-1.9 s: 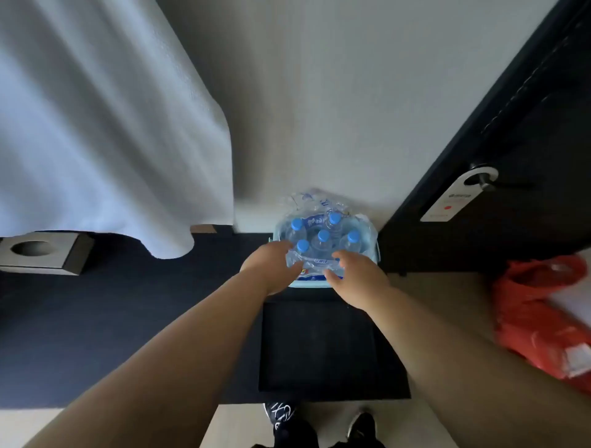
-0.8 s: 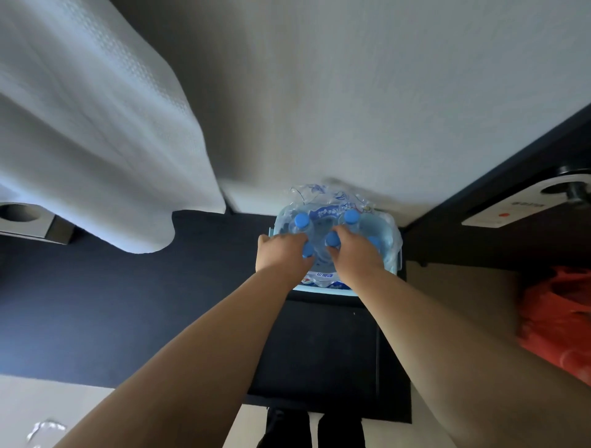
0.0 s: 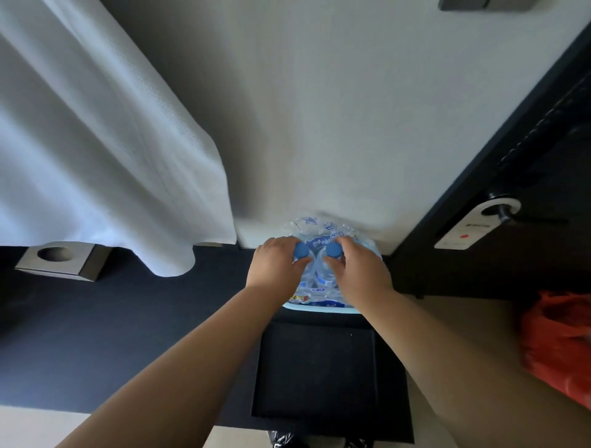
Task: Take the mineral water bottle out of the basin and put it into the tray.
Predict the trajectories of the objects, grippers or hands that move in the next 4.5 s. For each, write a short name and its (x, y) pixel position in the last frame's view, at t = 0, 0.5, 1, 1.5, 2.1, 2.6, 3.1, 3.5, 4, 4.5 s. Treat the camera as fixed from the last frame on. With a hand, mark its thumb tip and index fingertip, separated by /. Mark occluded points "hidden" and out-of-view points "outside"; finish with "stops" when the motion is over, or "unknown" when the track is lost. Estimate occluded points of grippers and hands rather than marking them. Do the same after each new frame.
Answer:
blue-capped water bottle: (303, 275) (296, 306) (287, 361) (281, 366) stops
blue-capped water bottle: (327, 272) (327, 299) (316, 358) (306, 361) (307, 373) (307, 370) (303, 374) stops
left hand: (306, 254)/(300, 251) (304, 263)/(293, 254) (295, 318)/(286, 310) (289, 325)/(279, 324) (290, 324)/(278, 336) (283, 337)/(279, 335) (285, 285)/(279, 278) (302, 249)/(295, 240) (302, 253)/(301, 246) (313, 253)/(307, 246)
right hand: (326, 255)/(334, 242) (323, 272)/(337, 258) (308, 323)/(320, 315) (301, 322)/(311, 321) (302, 322)/(311, 330) (306, 334)/(315, 328) (316, 289)/(320, 289) (331, 253)/(340, 242) (332, 251)/(341, 245) (339, 254)/(344, 244)

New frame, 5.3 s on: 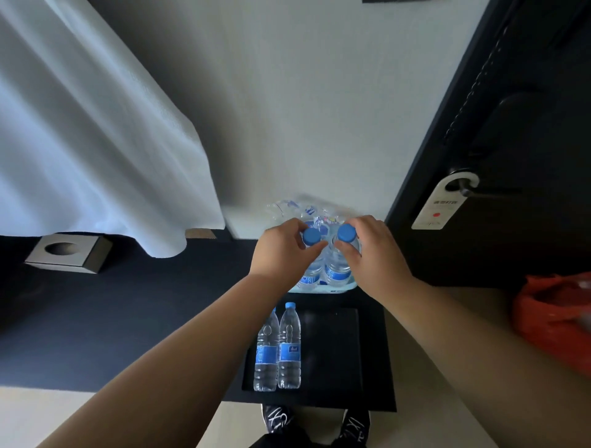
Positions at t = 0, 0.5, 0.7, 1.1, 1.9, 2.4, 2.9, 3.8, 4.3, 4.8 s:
black rectangular tray: (305, 349) (305, 349) (305, 349) (305, 349) (305, 349) (305, 349) (305, 349) (306, 349) (305, 353) (305, 336)
blue-capped water bottle: (267, 351) (267, 351) (267, 351) (267, 351) (267, 351) (267, 351) (267, 351) (267, 351) (265, 342) (260, 326)
blue-capped water bottle: (290, 347) (290, 347) (290, 347) (290, 347) (290, 347) (290, 347) (290, 347) (290, 347) (289, 350) (290, 332)
blue-capped water bottle: (311, 261) (316, 332) (313, 346) (313, 351) (312, 354) (312, 352) (312, 352) (312, 352) (314, 356) (318, 337)
blue-capped water bottle: (340, 258) (341, 329) (337, 342) (338, 347) (337, 352) (335, 349) (335, 349) (335, 349) (337, 353) (344, 334)
left hand: (323, 242)/(309, 236) (324, 308)/(310, 314) (320, 321)/(310, 324) (322, 313)/(308, 317) (314, 313)/(305, 316) (300, 339)/(292, 336) (248, 346)/(244, 349) (247, 339)/(243, 348) (246, 344)/(242, 353) (236, 330)/(235, 339)
right hand: (338, 244)/(346, 232) (336, 306)/(341, 295) (331, 318)/(336, 307) (334, 312)/(333, 303) (336, 316)/(338, 305) (338, 339)/(339, 327) (353, 344)/(360, 336) (360, 342)/(367, 349) (364, 347)/(369, 348) (369, 321)/(369, 334)

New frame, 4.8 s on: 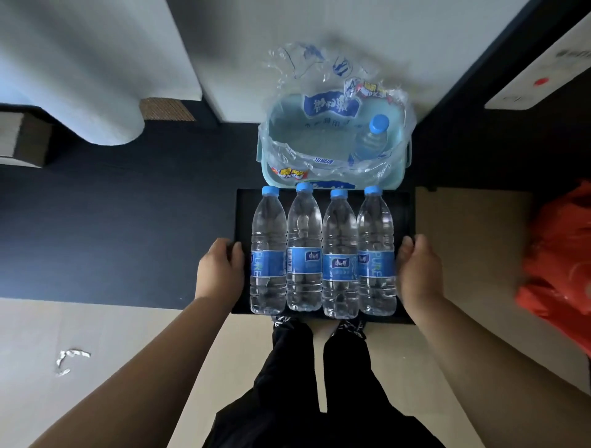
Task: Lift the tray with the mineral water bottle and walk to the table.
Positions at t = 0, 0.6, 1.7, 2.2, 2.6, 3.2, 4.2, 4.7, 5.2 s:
black rectangular tray: (323, 254) (315, 194) (290, 314) outside outside outside outside outside outside
blue-capped water bottle: (269, 253) (217, 197) (139, 420) outside outside outside outside outside outside
blue-capped water bottle: (305, 249) (281, 190) (234, 378) outside outside outside outside outside outside
blue-capped water bottle: (340, 256) (341, 196) (326, 302) (116, 433) outside outside outside outside outside
blue-capped water bottle: (376, 254) (397, 192) (409, 296) (159, 439) outside outside outside outside outside
left hand: (233, 246)/(233, 256) (187, 180)/(189, 193) (108, 335)/(111, 360) outside outside outside outside outside outside
right hand: (408, 237)/(405, 253) (446, 168)/(437, 180) (451, 219)/(454, 227) (204, 310)/(239, 300) outside outside outside outside outside

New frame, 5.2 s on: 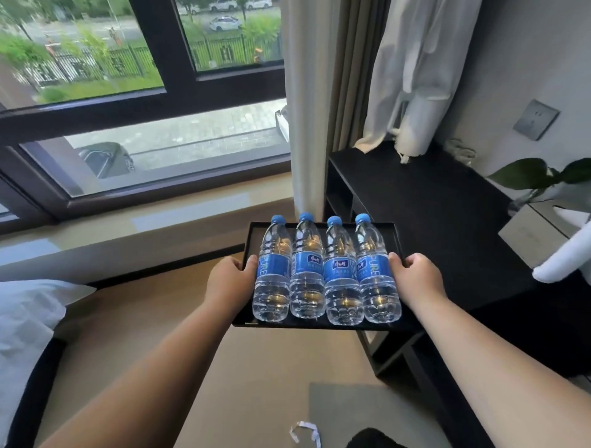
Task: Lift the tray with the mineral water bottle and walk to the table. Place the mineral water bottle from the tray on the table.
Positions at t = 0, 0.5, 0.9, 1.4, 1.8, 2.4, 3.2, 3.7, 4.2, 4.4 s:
black rectangular tray: (323, 274) (339, 228) (360, 205) (393, 206) (410, 209) (401, 236) (397, 237) stops
blue-capped water bottle: (273, 270) (301, 215) (326, 186) (366, 174) (388, 167) (390, 185) (387, 188) (388, 188) (387, 189) (386, 193)
blue-capped water bottle: (307, 267) (329, 211) (352, 183) (388, 177) (406, 176) (402, 197) (399, 199) (400, 199) (399, 199) (398, 205)
blue-capped water bottle: (341, 272) (355, 223) (374, 198) (407, 201) (419, 209) (409, 236) (404, 237) stops
blue-capped water bottle: (375, 270) (383, 218) (400, 193) (433, 203) (441, 218) (425, 250) stops
left hand: (254, 256)/(246, 275) (287, 198)/(277, 216) (315, 169)/(307, 185) (354, 160)/(350, 170) (383, 153)/(376, 160) (388, 175)/(379, 179) (384, 177)/(379, 180) (396, 171)/(385, 172) (416, 177)/(402, 175) (418, 184)/(405, 182)
right hand: (392, 253)/(401, 267) (397, 205)/(405, 219) (417, 182)/(421, 194) (452, 191)/(454, 204) (459, 204)/(460, 219) (445, 239)/(437, 246) (445, 239)/(439, 245) (457, 222)/(452, 229) (428, 179)/(430, 188) (425, 185)/(427, 193)

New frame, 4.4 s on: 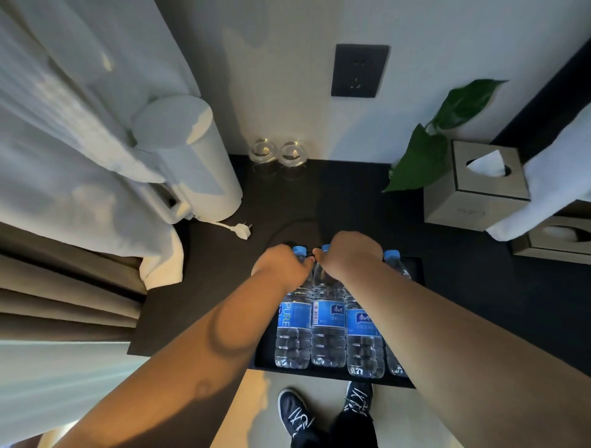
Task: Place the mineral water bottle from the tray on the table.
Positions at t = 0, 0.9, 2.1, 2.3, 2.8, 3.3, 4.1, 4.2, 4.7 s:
blue-capped water bottle: (295, 310) (308, 295) (323, 147) (327, 145) (330, 147) (329, 136) stops
blue-capped water bottle: (329, 309) (344, 301) (353, 150) (355, 145) (357, 145) (362, 135) stops
blue-capped water bottle: (363, 324) (363, 324) (363, 324) (363, 324) (363, 324) (363, 324) (358, 318) (358, 318) (351, 318)
left hand: (312, 257)/(292, 267) (322, 240)/(302, 251) (335, 113)/(323, 111) (340, 107)/(327, 108) (344, 112)/(331, 106) (337, 146)/(322, 141) (371, 257)/(352, 253) (369, 257)/(351, 253) (364, 254)/(348, 267)
right hand: (320, 250)/(338, 259) (336, 235)/(356, 251) (357, 115)/(369, 120) (358, 113)/(368, 117) (361, 110)/(370, 110) (375, 134)/(379, 116) (403, 251)/(407, 257) (402, 254)/(408, 265) (378, 255)/(396, 266)

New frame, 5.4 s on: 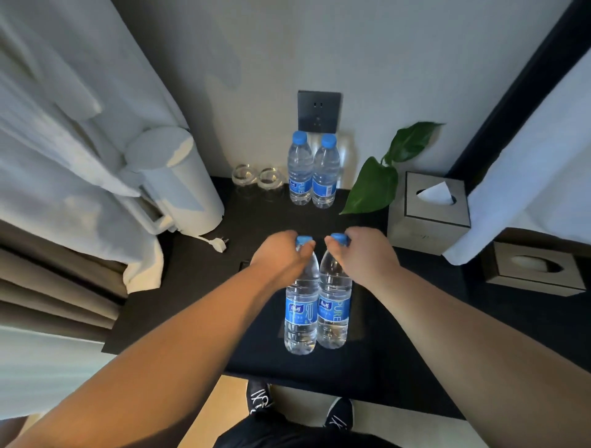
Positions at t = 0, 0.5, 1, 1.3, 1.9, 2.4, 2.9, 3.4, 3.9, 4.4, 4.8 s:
blue-capped water bottle: (302, 299) (290, 216) (291, 190) (294, 192) (296, 193) (294, 204) stops
blue-capped water bottle: (334, 296) (318, 213) (317, 193) (319, 194) (320, 195) (319, 206) stops
left hand: (310, 240)/(296, 253) (291, 180)/(278, 183) (296, 161)/(285, 161) (298, 163)/(290, 162) (300, 165)/(293, 160) (296, 178)/(290, 171) (297, 149)/(287, 154) (301, 138)/(302, 133) (302, 139)/(300, 133) (306, 137)/(298, 131) (308, 136)/(297, 131)
right hand: (328, 237)/(347, 254) (313, 184)/(329, 190) (317, 167)/(317, 157) (319, 167)/(316, 155) (319, 169)/(317, 157) (315, 178)/(318, 172) (312, 147)/(327, 145) (323, 140)/(328, 136) stops

